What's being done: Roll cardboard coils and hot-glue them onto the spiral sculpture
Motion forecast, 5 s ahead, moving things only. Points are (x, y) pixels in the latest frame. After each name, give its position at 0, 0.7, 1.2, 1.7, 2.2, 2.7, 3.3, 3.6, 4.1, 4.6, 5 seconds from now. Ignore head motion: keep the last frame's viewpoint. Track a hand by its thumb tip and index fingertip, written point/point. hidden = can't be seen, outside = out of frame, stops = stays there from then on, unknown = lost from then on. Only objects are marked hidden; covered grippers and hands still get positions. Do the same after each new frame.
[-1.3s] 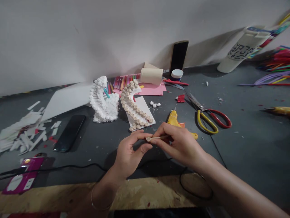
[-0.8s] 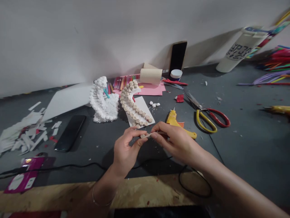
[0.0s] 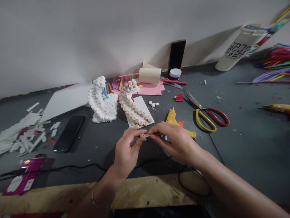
small rolled cardboard coil: (143, 136) (145, 136) (144, 133) (147, 134) (148, 137) (148, 137) (147, 137) (149, 137) (148, 137) (148, 136) (146, 134)
left hand: (144, 137)/(145, 132) (146, 137)/(149, 131) (146, 134)/(144, 134) (151, 139)/(148, 133) (149, 138)/(152, 134) (149, 139)/(148, 132) (151, 141)/(148, 137) (150, 139)/(153, 136) (151, 140)/(152, 133) (149, 138)/(147, 134) (150, 139)/(147, 130)

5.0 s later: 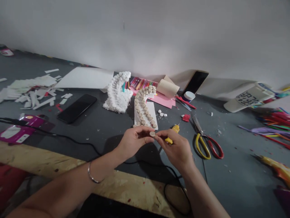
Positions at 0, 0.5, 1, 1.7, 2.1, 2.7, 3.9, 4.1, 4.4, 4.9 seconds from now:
small rolled cardboard coil: (152, 134) (149, 135) (155, 139) (153, 138) (135, 132) (124, 132) (128, 133) stops
yellow hot glue gun: (174, 130) (174, 130) (174, 130) (174, 130) (175, 136) (190, 141) (153, 149) (153, 149) (154, 148) (156, 147)
left hand: (155, 139)/(154, 131) (151, 137)/(152, 133) (155, 142)/(157, 137) (152, 138)/(155, 138) (132, 134)/(133, 133) (123, 134)/(122, 133) (127, 135)/(127, 134) stops
right hand: (156, 136)/(156, 137) (156, 135)/(153, 142) (156, 135)/(154, 141) (155, 136)/(154, 143) (170, 138)/(170, 132) (179, 145)/(175, 146) (143, 153)/(151, 162) (144, 154)/(152, 163) (145, 153)/(152, 164) (146, 152)/(153, 164)

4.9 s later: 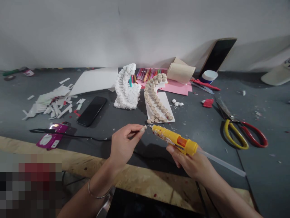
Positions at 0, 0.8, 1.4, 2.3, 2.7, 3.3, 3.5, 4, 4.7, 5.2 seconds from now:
small rolled cardboard coil: (144, 128) (144, 126) (166, 137) (167, 148) (167, 150) (166, 148) (167, 150) (167, 150) (151, 134) (140, 129)
yellow hot glue gun: (177, 141) (200, 129) (203, 128) stops
left hand: (143, 132)/(143, 129) (143, 128)/(140, 127) (167, 139)/(160, 137) (174, 151)/(167, 147) (172, 153)/(169, 150) (171, 149)/(166, 146) (172, 154)/(168, 151) (170, 152)/(169, 150) (149, 136)/(148, 137) (138, 132)/(139, 133)
right hand: (166, 147)/(175, 158) (189, 136)/(204, 141) (180, 148)/(171, 142) (182, 154)/(170, 150) (182, 156)/(172, 155) (174, 149)/(171, 149) (174, 149)/(171, 151) (173, 149)/(170, 151) (175, 142)/(171, 135) (179, 143)/(172, 140)

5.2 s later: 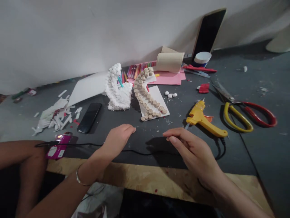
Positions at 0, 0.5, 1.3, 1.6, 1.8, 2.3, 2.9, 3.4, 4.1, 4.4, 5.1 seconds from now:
small rolled cardboard coil: (135, 129) (135, 128) (134, 127) (134, 129) (136, 130) (134, 132) (138, 137) (136, 141) (133, 130) (136, 131) (137, 131)
yellow hot glue gun: (199, 117) (199, 117) (199, 117) (199, 117) (199, 117) (199, 117) (198, 116) (203, 116) (180, 148) (176, 152) (177, 152)
left hand: (133, 132)/(134, 133) (135, 129)/(134, 130) (135, 129)/(135, 130) (135, 129)/(136, 130) (136, 131)/(138, 132) (135, 133)/(135, 131) (140, 139)/(139, 134) (137, 143)/(139, 137) (133, 131)/(135, 129) (135, 132)/(138, 130) (136, 131)/(138, 130)
right hand: (171, 138)/(164, 136) (175, 137)/(167, 138) (174, 136)/(167, 137) (174, 136)/(167, 138) (175, 136)/(167, 137) (175, 136)/(168, 137) (200, 132)/(202, 117) (206, 125)/(209, 116) (168, 159)/(169, 158) (159, 158)/(173, 163) (158, 158)/(174, 162)

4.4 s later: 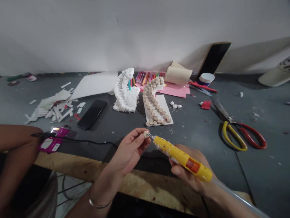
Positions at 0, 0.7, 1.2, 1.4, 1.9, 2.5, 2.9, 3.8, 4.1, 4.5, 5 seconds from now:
small rolled cardboard coil: (146, 134) (147, 134) (148, 134) (147, 133) (149, 133) (138, 125) (146, 116) (145, 116) (147, 118) stops
yellow hot glue gun: (183, 159) (184, 160) (183, 160) (184, 159) (182, 160) (187, 156) (200, 139) (196, 137) stops
left hand: (147, 134)/(147, 133) (148, 134)/(147, 133) (147, 134)/(147, 132) (147, 134)/(147, 132) (149, 133)/(148, 132) (139, 126)/(137, 125) (146, 118)/(145, 117) (145, 116)/(146, 118) (147, 117)/(148, 118) (147, 118)/(144, 120) (147, 120)/(147, 120)
right hand: (169, 163)/(178, 170) (167, 162)/(179, 169) (166, 160)/(178, 168) (166, 159)/(178, 166) (164, 160)/(178, 168) (171, 157)/(181, 164) (188, 149)/(203, 148) (197, 127)/(199, 115) (188, 124)/(190, 113) (190, 123)/(190, 112) unknown

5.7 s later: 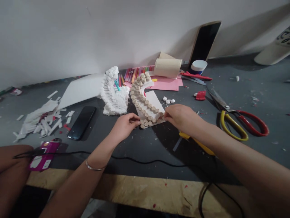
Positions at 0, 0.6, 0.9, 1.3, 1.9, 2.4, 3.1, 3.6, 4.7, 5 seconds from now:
left hand: (140, 122)/(141, 121) (140, 122)/(143, 120) (142, 128)/(146, 124) (140, 127)/(146, 122) (141, 128)/(144, 122) (183, 170)/(181, 174) (125, 151)/(121, 170) (122, 147)/(133, 162) (96, 157)/(102, 185) (109, 159)/(125, 131)
right hand: (169, 116)/(168, 120) (168, 116)/(168, 119) (168, 116)/(167, 119) (168, 117)/(167, 119) (168, 116)/(167, 116) (235, 116)/(231, 121) (184, 118)/(179, 112) (145, 185)/(144, 186) (180, 137)/(150, 151) (148, 127)/(126, 125)

